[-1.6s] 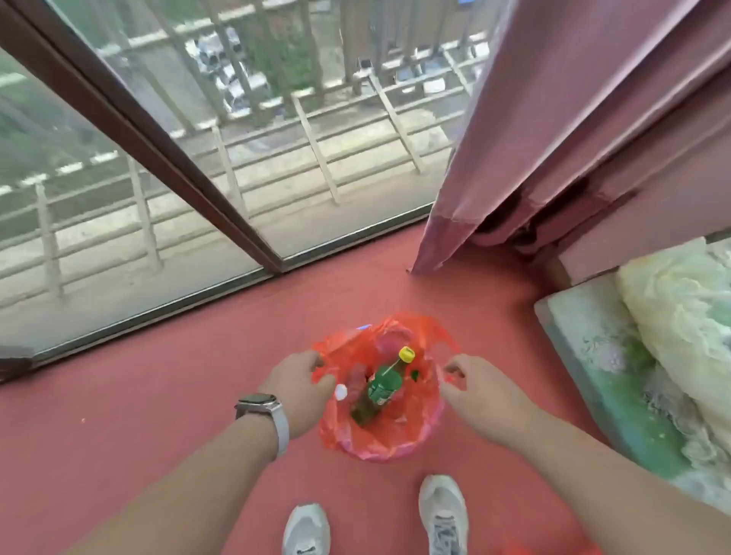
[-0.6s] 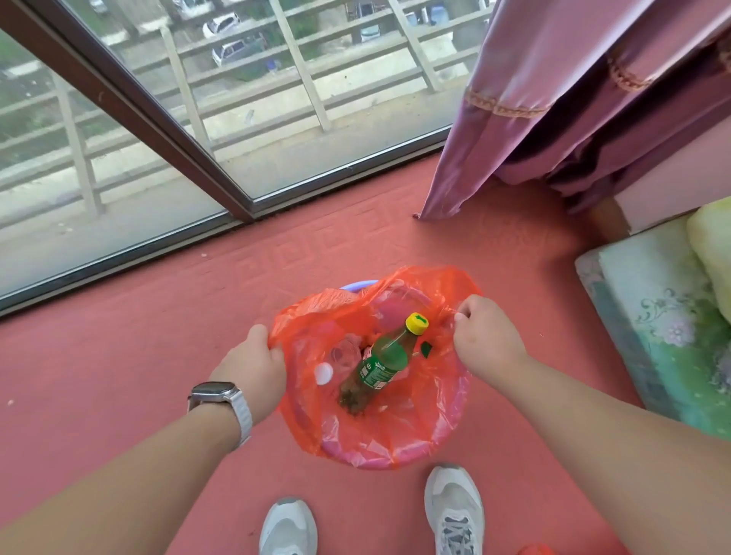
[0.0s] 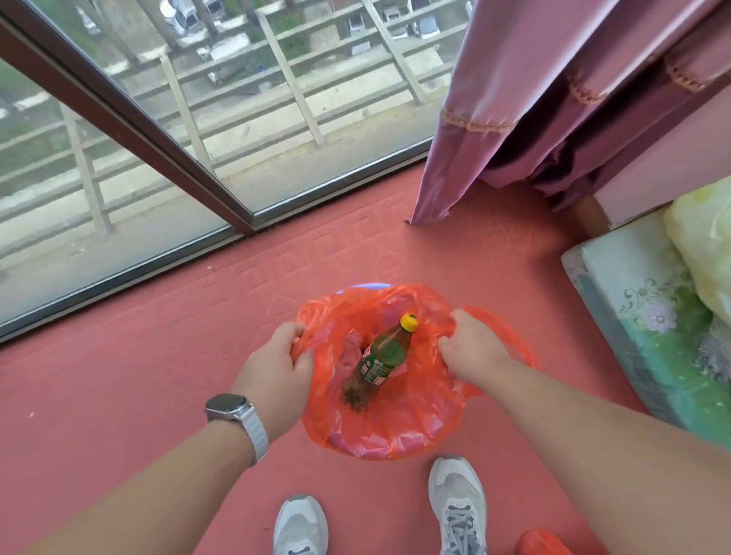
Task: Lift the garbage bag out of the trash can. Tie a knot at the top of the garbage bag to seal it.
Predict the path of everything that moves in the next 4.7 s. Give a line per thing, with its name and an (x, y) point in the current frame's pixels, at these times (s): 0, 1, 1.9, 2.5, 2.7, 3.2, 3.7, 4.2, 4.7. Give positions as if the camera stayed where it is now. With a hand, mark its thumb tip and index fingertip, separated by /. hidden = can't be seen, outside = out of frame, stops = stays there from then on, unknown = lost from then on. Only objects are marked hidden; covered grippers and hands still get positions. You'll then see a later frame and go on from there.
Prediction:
red plastic garbage bag: (383, 372) (401, 418) hidden hidden hidden hidden hidden hidden hidden
left hand: (308, 345)/(315, 338) (293, 379)/(259, 422) unknown
right hand: (448, 337)/(453, 314) (519, 418)/(530, 435) unknown

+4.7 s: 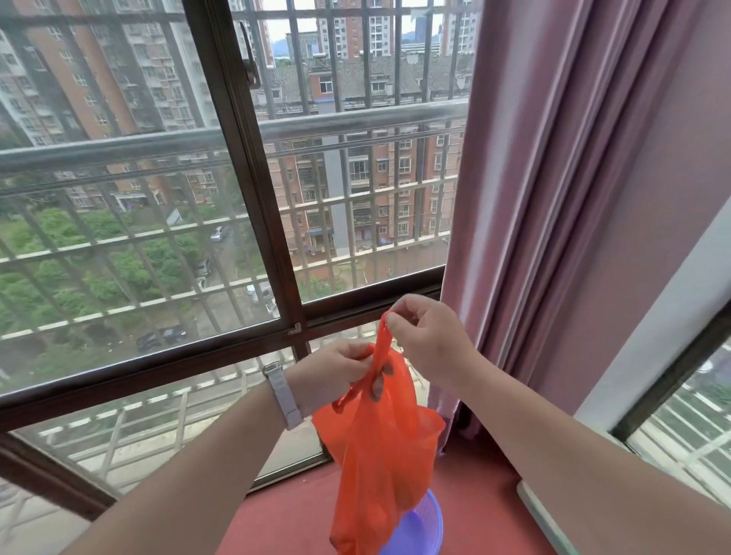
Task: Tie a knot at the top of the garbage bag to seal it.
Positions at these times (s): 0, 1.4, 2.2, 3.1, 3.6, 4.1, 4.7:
red plastic garbage bag: (379, 449) (370, 440) (363, 435) (372, 414) (373, 419) (382, 428) (371, 433)
left hand: (377, 365)/(390, 377) (340, 316)/(345, 333) (356, 314)/(367, 320) (366, 304)/(370, 317) (313, 342)/(323, 352) (266, 385)/(274, 391) (302, 349)/(314, 344)
right hand: (390, 318)/(388, 331) (351, 348)/(349, 349) (370, 359)/(372, 341) (396, 302)/(401, 308) (417, 316)/(426, 328) (489, 330)/(489, 342) (414, 323)/(404, 332)

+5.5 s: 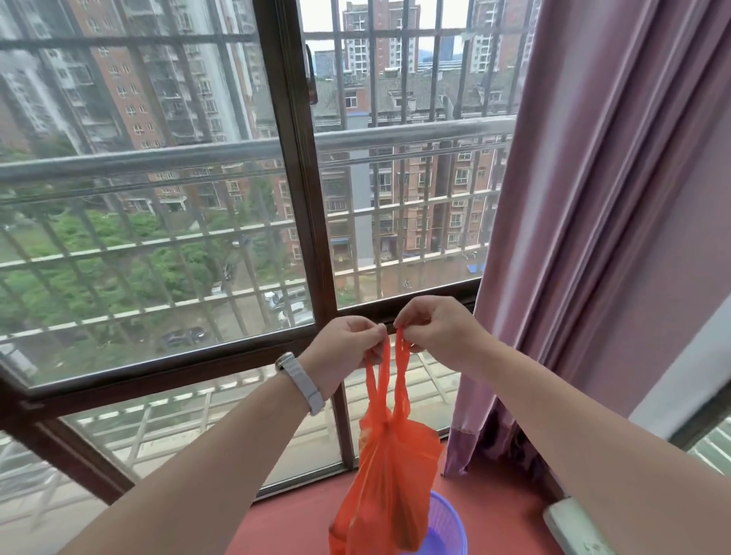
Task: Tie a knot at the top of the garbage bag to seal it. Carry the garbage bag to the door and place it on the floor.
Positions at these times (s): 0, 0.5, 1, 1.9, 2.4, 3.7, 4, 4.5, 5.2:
red plastic garbage bag: (388, 481) (382, 484) (371, 536) hidden hidden hidden hidden hidden hidden
left hand: (386, 330)/(391, 342) (370, 365)/(374, 369) (270, 450)/(281, 447) unknown
right hand: (409, 334)/(397, 331) (394, 366)/(381, 360) (305, 444)/(291, 444) unknown

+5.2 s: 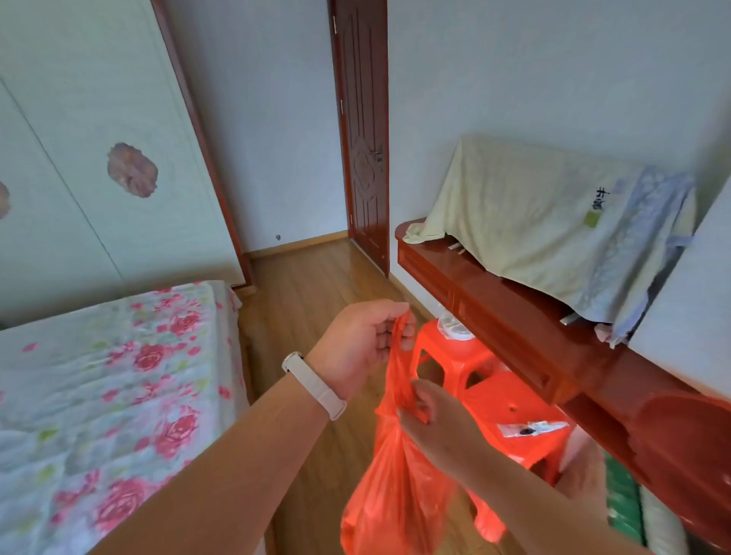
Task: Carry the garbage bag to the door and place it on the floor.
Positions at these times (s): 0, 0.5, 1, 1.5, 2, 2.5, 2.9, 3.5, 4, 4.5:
red plastic garbage bag: (397, 490) (321, 320) (335, 240) (337, 210) (322, 189) (329, 182) (342, 171) (356, 174) (368, 198) (378, 226)
left hand: (407, 309)/(416, 323) (337, 215)/(344, 225) (331, 175)/(336, 179) (334, 159)/(338, 162) (330, 149)/(334, 152) (335, 157)/(338, 156) (347, 150)/(350, 150) (364, 159)/(367, 157) (373, 190)/(374, 188) (380, 220)/(382, 220)
right hand: (399, 412)/(396, 408) (333, 299)/(330, 296) (333, 237)/(329, 231) (335, 204)/(333, 203) (330, 187)/(328, 187) (332, 180)/(331, 181) (346, 171)/(345, 173) (364, 177)/(362, 178) (373, 205)/(370, 201) (377, 229)/(378, 231)

